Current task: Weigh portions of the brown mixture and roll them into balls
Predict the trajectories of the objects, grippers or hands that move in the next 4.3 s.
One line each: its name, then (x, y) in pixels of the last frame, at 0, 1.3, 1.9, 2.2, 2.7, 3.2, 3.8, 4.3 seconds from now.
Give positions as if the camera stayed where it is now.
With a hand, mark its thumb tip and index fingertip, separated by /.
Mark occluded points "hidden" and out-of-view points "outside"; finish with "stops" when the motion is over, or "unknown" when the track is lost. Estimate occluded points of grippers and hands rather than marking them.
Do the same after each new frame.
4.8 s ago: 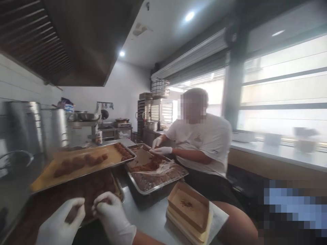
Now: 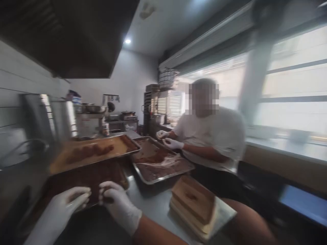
small brown mixture portion: hidden (106, 192) hidden hidden hidden (100, 192) (100, 193) (97, 195)
left hand: (91, 195)/(91, 194) (24, 191)/(45, 175) (106, 193)/(109, 178) (102, 190)/(104, 178) (98, 193)/(104, 190) (69, 184)/(73, 180) outside outside
right hand: (105, 195)/(102, 188) (105, 184)/(103, 179) (98, 192)/(102, 185) unknown

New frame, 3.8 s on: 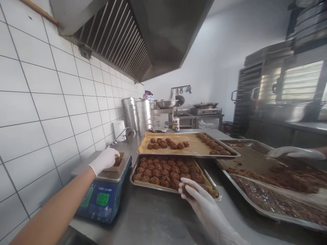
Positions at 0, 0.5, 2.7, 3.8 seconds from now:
small brown mixture portion: (186, 190) (183, 190) (195, 194) hidden
left hand: (115, 156)/(120, 157) (115, 149)/(118, 152) unknown
right hand: (187, 184)/(182, 180) (183, 184)/(180, 178) (197, 190)/(190, 182) (194, 182)/(187, 177)

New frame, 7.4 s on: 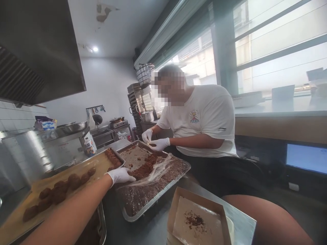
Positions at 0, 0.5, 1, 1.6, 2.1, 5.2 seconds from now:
large lump of brown mixture: hidden hidden hidden (135, 176) hidden (106, 155)
left hand: (136, 180)/(132, 175) (126, 195)/(132, 170) (134, 193)/(135, 173) (134, 182)/(135, 173) unknown

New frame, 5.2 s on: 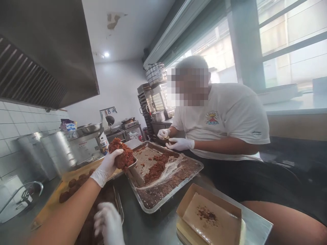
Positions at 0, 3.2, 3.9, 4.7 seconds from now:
large lump of brown mixture: (122, 154) (77, 243) outside (83, 236)
left hand: (122, 150)/(123, 148) (79, 234)/(78, 229) (69, 237)/(68, 234) (67, 227)/(69, 228)
right hand: (106, 199)/(100, 206) (88, 215)/(89, 213) (86, 220)/(82, 220) (94, 213)/(95, 204)

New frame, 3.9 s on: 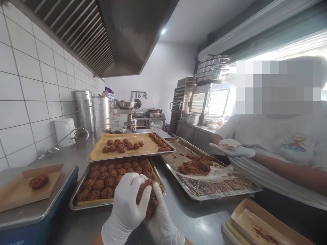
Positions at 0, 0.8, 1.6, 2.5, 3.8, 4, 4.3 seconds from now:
large lump of brown mixture: (147, 197) (149, 191) (149, 190) (145, 195) stops
left hand: (145, 187)/(146, 184) (138, 179)/(138, 180) (117, 162)/(120, 163) unknown
right hand: (153, 182)/(145, 179) (158, 179)/(151, 171) (159, 177)/(147, 174) (149, 180)/(140, 176) stops

